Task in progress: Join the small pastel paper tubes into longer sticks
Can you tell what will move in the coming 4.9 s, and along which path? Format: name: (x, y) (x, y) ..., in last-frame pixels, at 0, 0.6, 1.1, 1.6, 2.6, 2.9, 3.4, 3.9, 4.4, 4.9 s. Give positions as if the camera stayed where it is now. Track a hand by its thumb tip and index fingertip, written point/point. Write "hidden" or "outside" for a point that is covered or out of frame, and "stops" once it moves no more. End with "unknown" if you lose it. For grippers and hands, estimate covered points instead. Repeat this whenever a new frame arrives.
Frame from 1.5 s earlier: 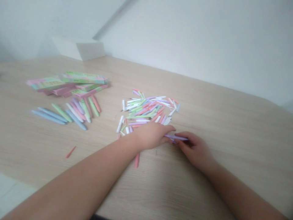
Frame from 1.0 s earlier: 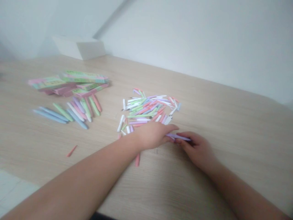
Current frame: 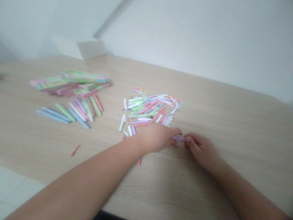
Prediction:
purple pen barrel: (182, 139) (185, 138) (186, 139) (187, 140) (190, 134) (188, 137) (188, 137) (186, 138) (188, 138) (188, 141)
purple pen section with white refill: (174, 137) (174, 137) (175, 139) (175, 139) (177, 132) (174, 135) (174, 134) (172, 134) stops
left hand: (176, 141)/(177, 136) (177, 141)/(176, 139) (179, 143)/(181, 132) (178, 143)/(181, 136) (177, 133)/(174, 136) (177, 136)/(175, 139) (176, 136)/(175, 138) (175, 136)/(173, 138) (175, 136)/(174, 137) (176, 137)/(171, 140)
right hand: (184, 139)/(184, 144) (188, 138)/(187, 143) (189, 139)/(187, 144) (188, 142)/(186, 144) (189, 136)/(190, 133) (190, 136)/(191, 144) (190, 138)/(193, 147) (189, 141)/(188, 138) (186, 141)/(184, 139) (191, 146)/(185, 142)

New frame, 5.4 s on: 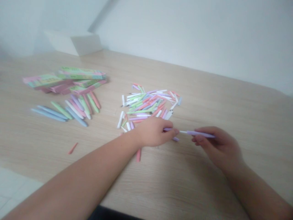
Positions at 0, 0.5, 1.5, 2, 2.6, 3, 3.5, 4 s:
purple pen barrel: (201, 134) (221, 132) (205, 140) (220, 131) (210, 134) (206, 134) (204, 134) (193, 136)
right hand: (195, 137)/(195, 132) (219, 130)/(217, 129) (187, 136)/(188, 137) (210, 130)/(203, 127) (207, 133)/(207, 131) (203, 134)/(203, 131) (200, 134)/(200, 132) (190, 139)/(190, 136)

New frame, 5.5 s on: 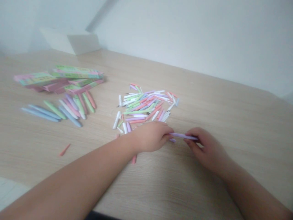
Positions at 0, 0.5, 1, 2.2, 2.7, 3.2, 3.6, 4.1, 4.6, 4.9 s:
purple pen barrel: (186, 136) (185, 135) (183, 135) (181, 138) (184, 139) (186, 137) (185, 138) (185, 143) (184, 138) (183, 136)
right hand: (186, 140)/(185, 138) (184, 140)/(184, 135) (187, 137)/(186, 136) (183, 138)/(186, 149) (184, 141)/(183, 143) (185, 140)/(183, 137) (182, 141)/(179, 138) (180, 144)/(176, 142) (185, 142)/(181, 138) (189, 141)/(184, 137)

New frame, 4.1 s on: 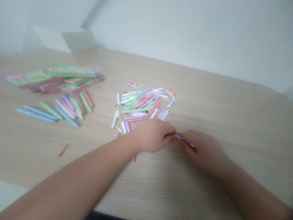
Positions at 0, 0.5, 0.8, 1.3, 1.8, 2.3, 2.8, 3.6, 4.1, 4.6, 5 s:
purple pen barrel: (185, 140) (184, 135) (183, 134) (182, 134) (182, 134) (182, 132) (182, 134) (183, 132) (181, 126) (181, 128) (177, 132)
purple pen section with white refill: (175, 135) (169, 132) (168, 131) (168, 131) (167, 131) (167, 130) (167, 131) (168, 130) (165, 125) (167, 127) (167, 129)
left hand: (176, 137)/(169, 139) (173, 134)/(168, 137) (171, 134)/(170, 135) (172, 134)/(170, 135) (172, 134)/(171, 135) (171, 133)/(170, 133) (171, 134)/(170, 134) (172, 132)/(169, 134) (172, 129)/(162, 132) (173, 129)/(164, 132) (169, 132)/(170, 133)
right hand: (180, 141)/(176, 139) (185, 139)/(180, 135) (188, 138)/(184, 135) (187, 136)/(188, 142) (187, 137)/(188, 143) (187, 135)/(185, 135) (186, 135)/(186, 134) (187, 135)/(187, 125) unknown

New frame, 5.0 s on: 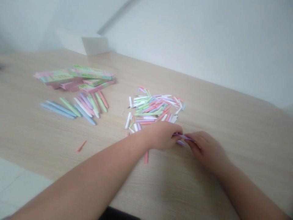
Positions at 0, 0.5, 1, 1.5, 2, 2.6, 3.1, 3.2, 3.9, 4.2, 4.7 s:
purple pen barrel: (187, 138) (188, 135) (184, 131) (184, 131) (187, 135) (188, 136) (190, 137) (190, 137) (192, 143) (189, 142) (188, 139)
purple pen section with white refill: (177, 134) (175, 125) (177, 119) (177, 118) (179, 119) (175, 118) (177, 120) stops
left hand: (180, 137)/(180, 139) (184, 129)/(180, 123) (182, 122)/(180, 108) (182, 123)/(180, 109) (184, 123)/(183, 109) (178, 115)/(172, 107) (177, 114)/(174, 110) (177, 114)/(173, 108) (176, 113)/(171, 110) stops
right hand: (187, 142)/(183, 138) (190, 133)/(186, 143) (186, 136)/(184, 139) (187, 134)/(187, 139) (189, 132)/(187, 139) (194, 146)/(185, 128) (193, 152)/(189, 129) (193, 152)/(190, 129) (195, 154)/(188, 133) (193, 155)/(186, 132) (189, 152)/(186, 133)

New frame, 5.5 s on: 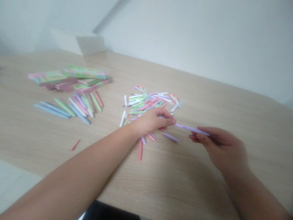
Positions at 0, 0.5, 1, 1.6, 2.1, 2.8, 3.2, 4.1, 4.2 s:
purple pen barrel: (198, 131) (186, 133) (184, 133) (183, 133) (183, 134) (182, 136) (182, 138) (185, 134) (184, 133)
purple pen section with white refill: (178, 125) (172, 131) (171, 131) (171, 131) (173, 133) (173, 134) (172, 136) (173, 134) (171, 134)
left hand: (177, 122)/(173, 123) (179, 135)/(180, 136) (178, 134)/(176, 136) (177, 134)/(175, 136) (171, 140)/(179, 125) (172, 140)/(179, 124) (172, 142)/(178, 127) (171, 139)/(179, 131) (171, 140)/(180, 131)
right hand: (196, 133)/(197, 128) (187, 136)/(184, 129) (188, 133)/(188, 132) (185, 135)/(183, 133) (182, 137)/(180, 133) (182, 139)/(179, 135) (182, 141)/(179, 137) (183, 137)/(183, 133) (184, 136)/(184, 132)

